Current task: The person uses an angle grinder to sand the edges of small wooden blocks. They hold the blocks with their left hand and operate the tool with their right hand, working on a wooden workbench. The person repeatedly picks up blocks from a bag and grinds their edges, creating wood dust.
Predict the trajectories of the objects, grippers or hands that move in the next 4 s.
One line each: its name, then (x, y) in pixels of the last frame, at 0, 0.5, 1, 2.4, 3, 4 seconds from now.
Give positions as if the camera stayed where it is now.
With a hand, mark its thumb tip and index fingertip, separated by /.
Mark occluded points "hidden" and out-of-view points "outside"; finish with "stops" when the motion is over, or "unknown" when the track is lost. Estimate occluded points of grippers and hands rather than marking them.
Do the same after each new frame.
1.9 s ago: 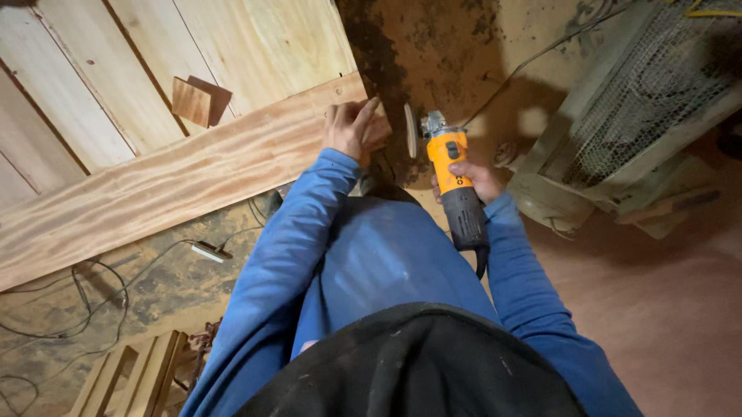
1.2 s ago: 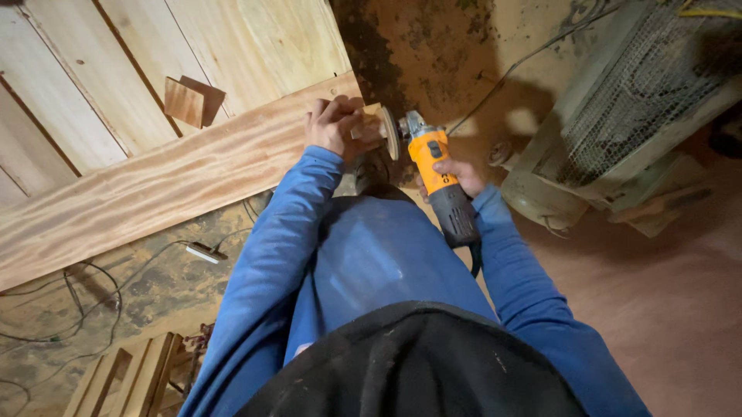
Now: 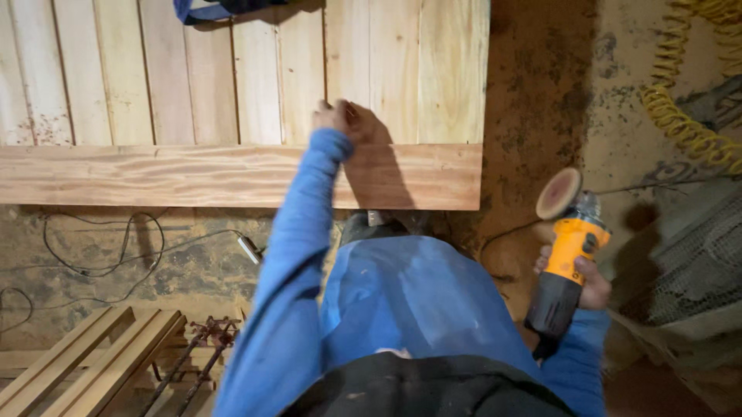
orange angle grinder: (568, 257) (576, 264) (600, 255) (477, 109) (482, 112) (577, 144)
small wooden block: (354, 116) (352, 89) hidden hidden hidden hidden
small wooden block: (351, 127) (354, 101) hidden hidden hidden hidden
small wooden block: hidden hidden hidden hidden outside (436, 133)
left hand: (360, 132)/(344, 103) (336, 83)/(343, 72) outside outside outside (437, 135)/(424, 112)
right hand: (582, 260)/(554, 238) (587, 269)/(563, 245) (609, 258)/(586, 237) (471, 114)/(474, 91) (470, 127)/(480, 89) (558, 161)/(566, 122)

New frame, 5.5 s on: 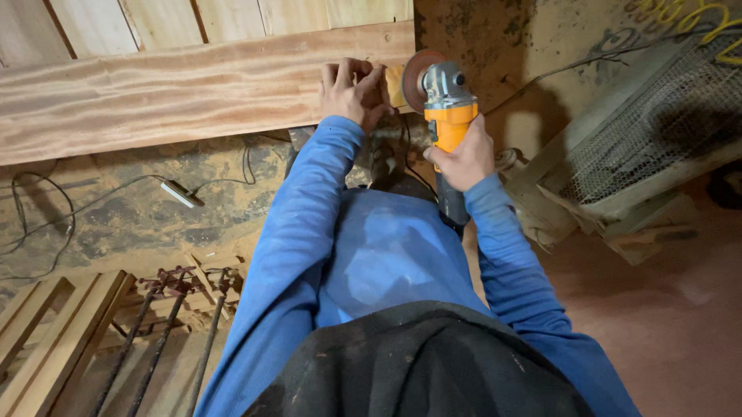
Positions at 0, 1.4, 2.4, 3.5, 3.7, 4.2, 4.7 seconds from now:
orange angle grinder: (449, 137) (452, 134) (468, 145) (468, 133) (454, 127) (456, 125) (475, 143)
left hand: (384, 111)/(382, 66) (391, 109)/(388, 66) (393, 109)/(385, 69) (393, 112)/(386, 67) (390, 110)/(386, 65) (391, 109)/(384, 65) (374, 105)/(375, 51)
right hand: (431, 149)/(461, 120) (433, 148)/(467, 123) (447, 156)/(481, 131) (450, 141)/(484, 114) (434, 143)/(469, 114) (435, 139)/(468, 111) (454, 153)/(489, 130)

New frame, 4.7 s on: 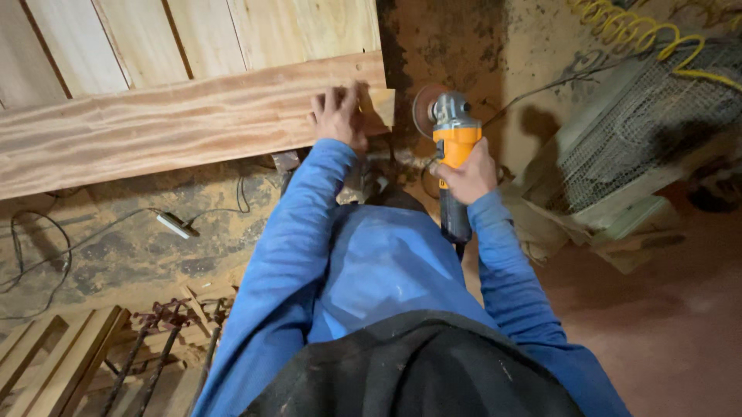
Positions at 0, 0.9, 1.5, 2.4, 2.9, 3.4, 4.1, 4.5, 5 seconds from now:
orange angle grinder: (456, 155) (436, 142) (442, 140) (434, 141) (448, 145) (436, 143) (432, 148) (444, 146) (450, 162)
left hand: (358, 126)/(355, 77) (370, 129)/(359, 95) (369, 132)/(362, 94) (363, 133)/(362, 97) (381, 127)/(349, 101) (371, 129)/(361, 98) (372, 132)/(367, 99) stops
right hand: (436, 166)/(468, 142) (416, 159)/(447, 129) (424, 156)/(456, 129) (416, 157)/(446, 130) (429, 158)/(455, 130) (421, 160)/(450, 131) (417, 166)/(447, 134) (427, 158)/(459, 134) (433, 177)/(464, 152)

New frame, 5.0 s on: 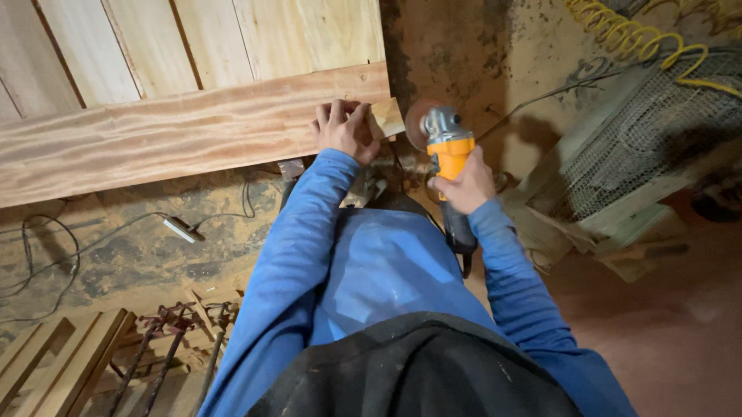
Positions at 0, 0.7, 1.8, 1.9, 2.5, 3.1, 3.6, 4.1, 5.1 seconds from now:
orange angle grinder: (452, 166) (446, 172) (445, 167) (446, 175) (456, 193) (450, 194) (448, 174) (454, 193) (447, 183)
small wooden block: (386, 118) (385, 117) (386, 122) (385, 120) (382, 124) (391, 133) (392, 133) (389, 130) (381, 121)
left hand: (375, 140)/(369, 104) (375, 138)/(376, 110) (364, 139)/(378, 118) (363, 139)/(377, 118) (381, 150)/(366, 103) (379, 149)/(381, 118) (372, 144)/(382, 123) (383, 155)/(382, 119) (366, 144)/(370, 109)
right hand: (435, 180)/(466, 156) (449, 165)/(431, 164) (448, 162)/(430, 166) (447, 171)/(429, 177) (458, 190)/(444, 188) (452, 191)/(433, 189) (449, 172)/(432, 170) (454, 191)/(441, 191) (448, 179)/(432, 176)

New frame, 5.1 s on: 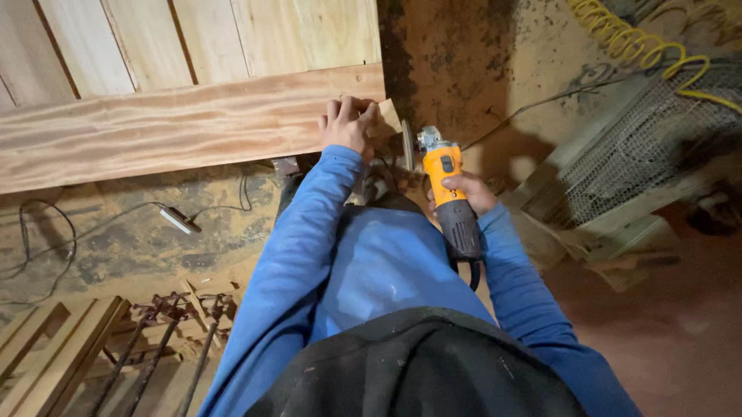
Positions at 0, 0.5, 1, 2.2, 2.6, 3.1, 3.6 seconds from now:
orange angle grinder: (448, 185) (442, 167) (447, 179) (448, 181) (444, 160) (449, 193) (469, 182)
left hand: (370, 142)/(376, 107) (365, 132)/(377, 115) (368, 140)/(380, 117) (368, 130)/(382, 107) (369, 132)/(381, 112) (380, 134)/(379, 112) (386, 133)/(382, 122)
right hand: (449, 181)/(433, 178) (441, 165)/(428, 163) (447, 179)/(431, 172) (449, 179)/(433, 176) (444, 157)/(428, 160) (446, 190)/(433, 193) (470, 178)/(453, 183)

